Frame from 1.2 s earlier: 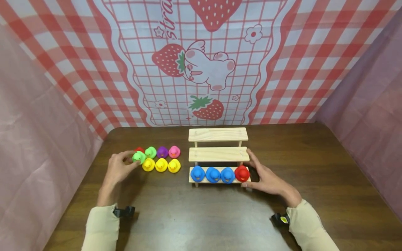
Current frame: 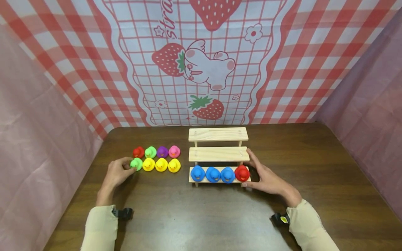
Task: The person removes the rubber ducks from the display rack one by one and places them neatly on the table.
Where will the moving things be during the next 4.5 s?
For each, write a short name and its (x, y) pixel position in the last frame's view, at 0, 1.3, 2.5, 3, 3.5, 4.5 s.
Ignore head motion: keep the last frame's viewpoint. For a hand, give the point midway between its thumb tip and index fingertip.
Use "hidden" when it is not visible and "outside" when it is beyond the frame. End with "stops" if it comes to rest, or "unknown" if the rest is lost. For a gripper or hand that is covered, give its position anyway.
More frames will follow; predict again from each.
blue rubber duck: (198, 174) (198, 174) (198, 173) (194, 171) (184, 167) (170, 173)
left hand: (140, 164) (183, 161) (203, 174) (199, 172) (188, 168) (175, 173)

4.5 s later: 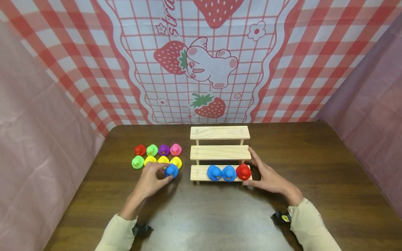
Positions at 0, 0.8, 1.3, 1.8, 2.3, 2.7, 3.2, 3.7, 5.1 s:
left hand: (176, 171) (177, 178) (177, 178) (177, 178) (177, 172) (188, 166) (207, 168) (218, 172) (218, 172)

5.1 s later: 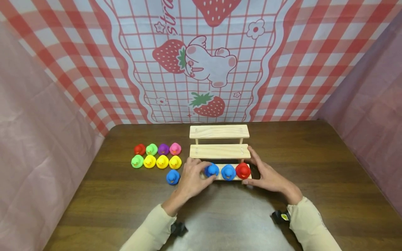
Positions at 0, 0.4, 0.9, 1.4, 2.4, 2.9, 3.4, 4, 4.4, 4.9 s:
blue rubber duck: (212, 171) (205, 169) (190, 167) (177, 166) (158, 169) (158, 172) (159, 177) stops
left hand: (218, 171) (211, 171) (195, 168) (181, 166) (164, 169) (162, 172) (163, 177) (163, 176) (164, 169) (180, 163)

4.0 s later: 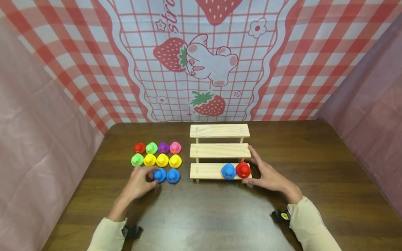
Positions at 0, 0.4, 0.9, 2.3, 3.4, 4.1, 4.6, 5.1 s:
blue rubber duck: (229, 172) (229, 172) (229, 172) (229, 172) (228, 172) (224, 169) (211, 167) (185, 162)
left hand: (163, 175) (164, 168) (181, 162) (230, 172) (233, 173) (229, 170) (216, 168) (189, 163)

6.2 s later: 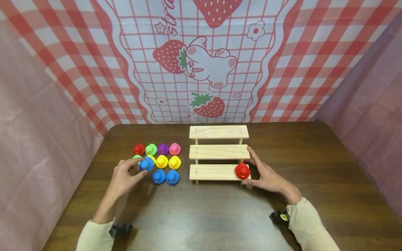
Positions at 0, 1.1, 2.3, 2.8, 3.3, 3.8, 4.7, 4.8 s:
blue rubber duck: (146, 165) (145, 174) stops
left hand: (152, 164) (149, 173) (152, 170) (169, 166) (193, 164) (215, 166) (244, 169) (246, 170)

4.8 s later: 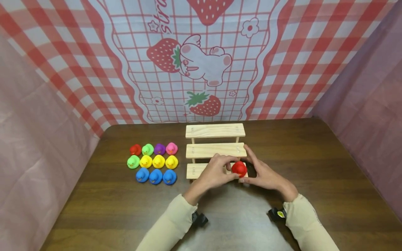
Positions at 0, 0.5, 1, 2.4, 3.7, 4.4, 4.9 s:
red rubber duck: (239, 169) (240, 170) (240, 169) (232, 164) (166, 160) (136, 165) (128, 171)
left hand: (243, 168) (246, 172) (246, 172) (237, 165) (170, 160) (140, 165) (132, 171)

